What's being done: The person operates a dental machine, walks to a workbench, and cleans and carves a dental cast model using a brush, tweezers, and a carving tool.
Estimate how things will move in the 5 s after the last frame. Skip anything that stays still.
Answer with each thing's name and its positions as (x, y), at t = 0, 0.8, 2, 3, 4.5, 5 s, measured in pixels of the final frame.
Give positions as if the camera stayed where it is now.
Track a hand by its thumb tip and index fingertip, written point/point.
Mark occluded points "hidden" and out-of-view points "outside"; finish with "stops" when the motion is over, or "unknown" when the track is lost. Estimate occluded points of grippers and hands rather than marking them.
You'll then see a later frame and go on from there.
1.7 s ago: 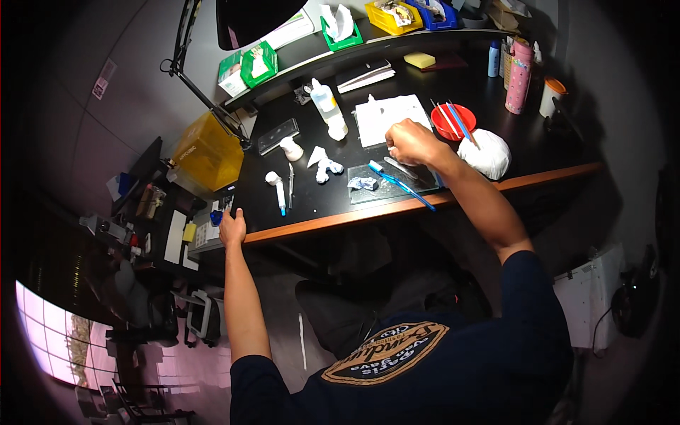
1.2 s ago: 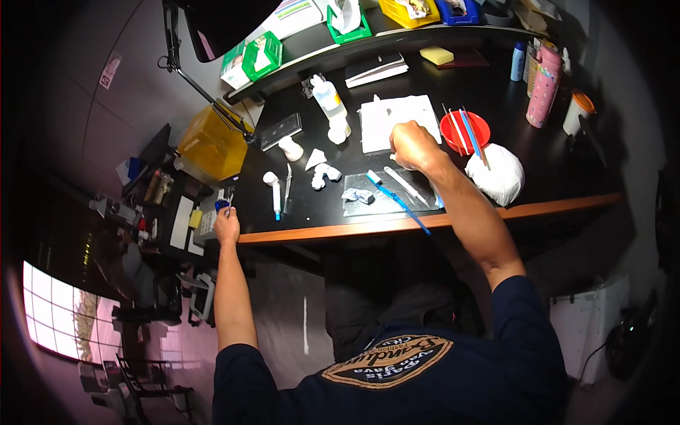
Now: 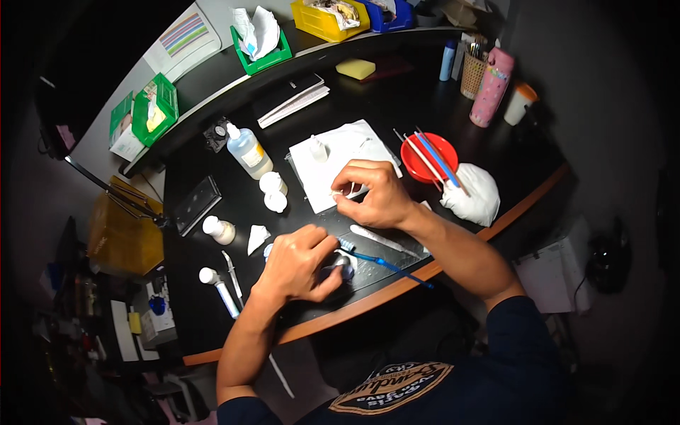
pale blue dental cast model: (342, 263) (336, 264) (309, 226) (316, 226) stops
small ivory dental bridge: (337, 193) hidden (316, 215) (320, 218) hidden hidden
left hand: (336, 266)/(327, 248) (333, 262)/(331, 247) (314, 226)/(309, 209) (321, 230)/(315, 217) stops
right hand: (337, 191)/(336, 185) (339, 197)/(333, 189) (327, 219)/(322, 211) (330, 221)/(325, 215) (329, 225)/(319, 210) (330, 225)/(320, 212)

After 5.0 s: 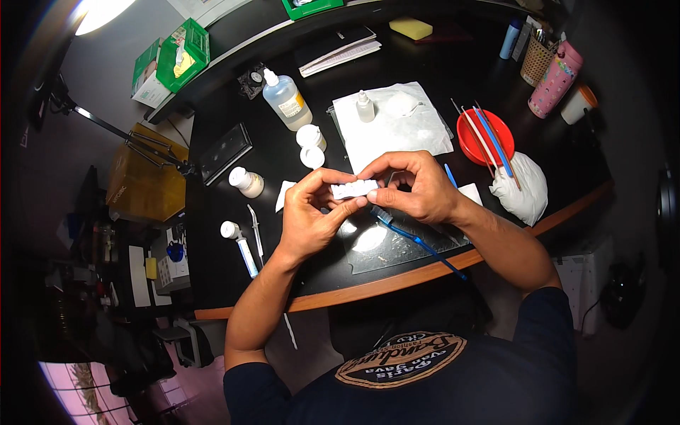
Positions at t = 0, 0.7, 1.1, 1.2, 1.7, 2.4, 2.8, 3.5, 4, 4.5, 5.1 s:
pale blue dental cast model: (354, 190) (358, 187) (361, 190) (359, 190) (361, 193) (360, 190) (332, 168) (335, 174) (329, 167) stops
small ivory dental bridge: hidden (365, 179) (366, 180) (366, 183) (365, 187) (365, 181) (381, 175) (386, 183) stops
metal carving scalpel: hidden hidden hidden hidden hidden hidden (425, 218) (425, 218) (419, 211) (416, 205) (438, 116)
left hand: (363, 197)/(354, 178) (364, 195)/(359, 166) (362, 199)/(361, 168) (363, 199)/(361, 168) (364, 203)/(361, 173) (364, 199)/(363, 168) (336, 174)/(332, 148) (336, 178)/(331, 155) (331, 173)/(324, 155) (338, 177)/(328, 161) (338, 170)/(326, 153)
right hand: (371, 195)/(362, 179) (373, 187)/(369, 174) (373, 182)/(371, 174) (372, 185)/(370, 177) (373, 190)/(371, 185) (371, 185)/(370, 179) (387, 172)/(389, 168) (395, 176)/(397, 173) (427, 210)/(431, 202) (427, 203)/(431, 198) (454, 95)/(445, 97)

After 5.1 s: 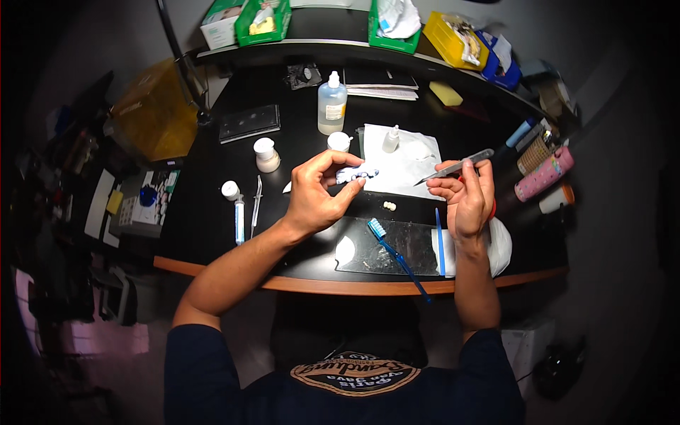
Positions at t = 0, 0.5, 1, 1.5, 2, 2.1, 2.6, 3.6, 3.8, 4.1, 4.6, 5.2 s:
pale blue dental cast model: (357, 173) (355, 175) (360, 178) (366, 182) (368, 184) (367, 184) (369, 183) (369, 183) (370, 184) (368, 184) (368, 184) (369, 179)
metal carving scalpel: (455, 168) (439, 206) (406, 210) (413, 209) (416, 213) (414, 212) (416, 214) (416, 212) (414, 214) stops
left hand: (361, 179)/(360, 161) (363, 178)/(361, 162) (364, 184)/(364, 165) (368, 196)/(366, 166) (373, 200)/(364, 167) (373, 200)/(365, 168) (374, 196)/(367, 168) (373, 201)/(367, 168) (374, 200)/(366, 169) (374, 199)/(365, 171) (374, 200)/(364, 171) (370, 195)/(367, 166)
right hand: (470, 158)/(463, 157) (411, 179)/(416, 171) (383, 194)/(390, 185) (385, 192)/(393, 189) (383, 191)/(392, 191) (382, 192)/(390, 192) (386, 193)/(393, 194) (387, 192)/(394, 190) (385, 193)/(392, 191) stops

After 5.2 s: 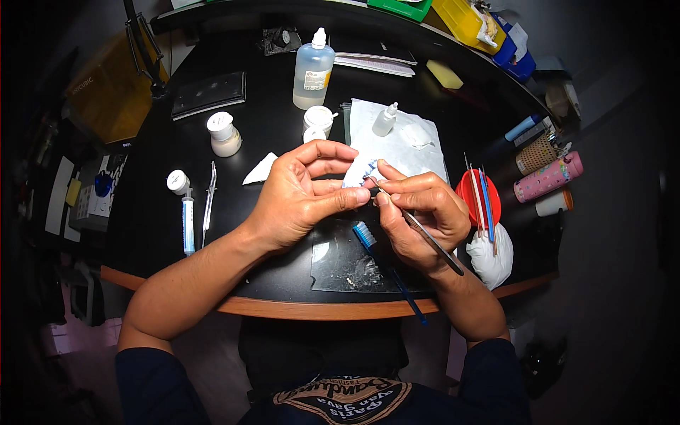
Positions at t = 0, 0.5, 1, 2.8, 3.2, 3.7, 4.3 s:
pale blue dental cast model: (360, 169) (362, 174) (360, 176) (335, 151) (340, 157) (344, 166) (350, 170)
metal carving scalpel: (421, 229) (420, 230) (414, 231) (389, 233) (399, 219) (388, 209) (388, 212)
blue toothbrush: (391, 271) (391, 271) (391, 271) (390, 272) (395, 241) (397, 221) (401, 226)
left hand: (363, 192)/(358, 151) (365, 199)/(356, 152) (366, 199)/(355, 157) (345, 172)/(341, 120) (350, 180)/(347, 129) (354, 191)/(354, 142) (354, 184)/(361, 147)
right hand: (382, 193)/(393, 196) (383, 190)/(395, 191) (378, 193)/(391, 196) (375, 251)/(389, 242) (389, 223)/(397, 223) (383, 207)/(393, 198) (379, 217)/(390, 199)

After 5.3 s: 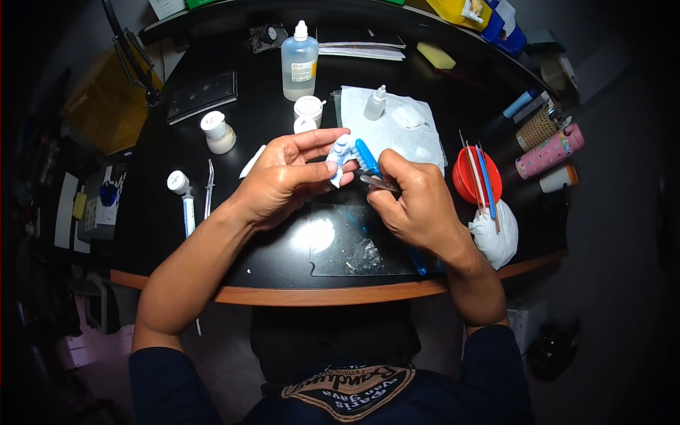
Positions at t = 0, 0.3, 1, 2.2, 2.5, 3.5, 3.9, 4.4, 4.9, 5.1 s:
pale blue dental cast model: (340, 155) (334, 150) (332, 148) (331, 147) (334, 149) (337, 155) (338, 156) (346, 162) stops
metal carving scalpel: (382, 184) (373, 198) (355, 237) (412, 171) (406, 176) (406, 200) (408, 205) (409, 214) (407, 216) (410, 220)
blue toothbrush: (392, 202) (391, 214) (370, 235) (359, 238) stops
left hand: (338, 166)/(349, 133) (338, 163)/(343, 124) (343, 172)/(339, 123) (343, 174)/(343, 115) (346, 175)/(344, 118) (346, 180)/(348, 123) (346, 184)/(349, 123) (344, 187)/(355, 127) (341, 185)/(356, 129) (340, 186)/(361, 131)
right hand: (372, 190)/(381, 177) (368, 201)/(372, 189) (363, 241)/(365, 229) (402, 159)/(394, 150) (375, 168)/(374, 154) (363, 182)/(368, 175) (364, 186)/(372, 183) (364, 190)/(374, 186) (362, 193)/(369, 188) (365, 195)/(370, 193)

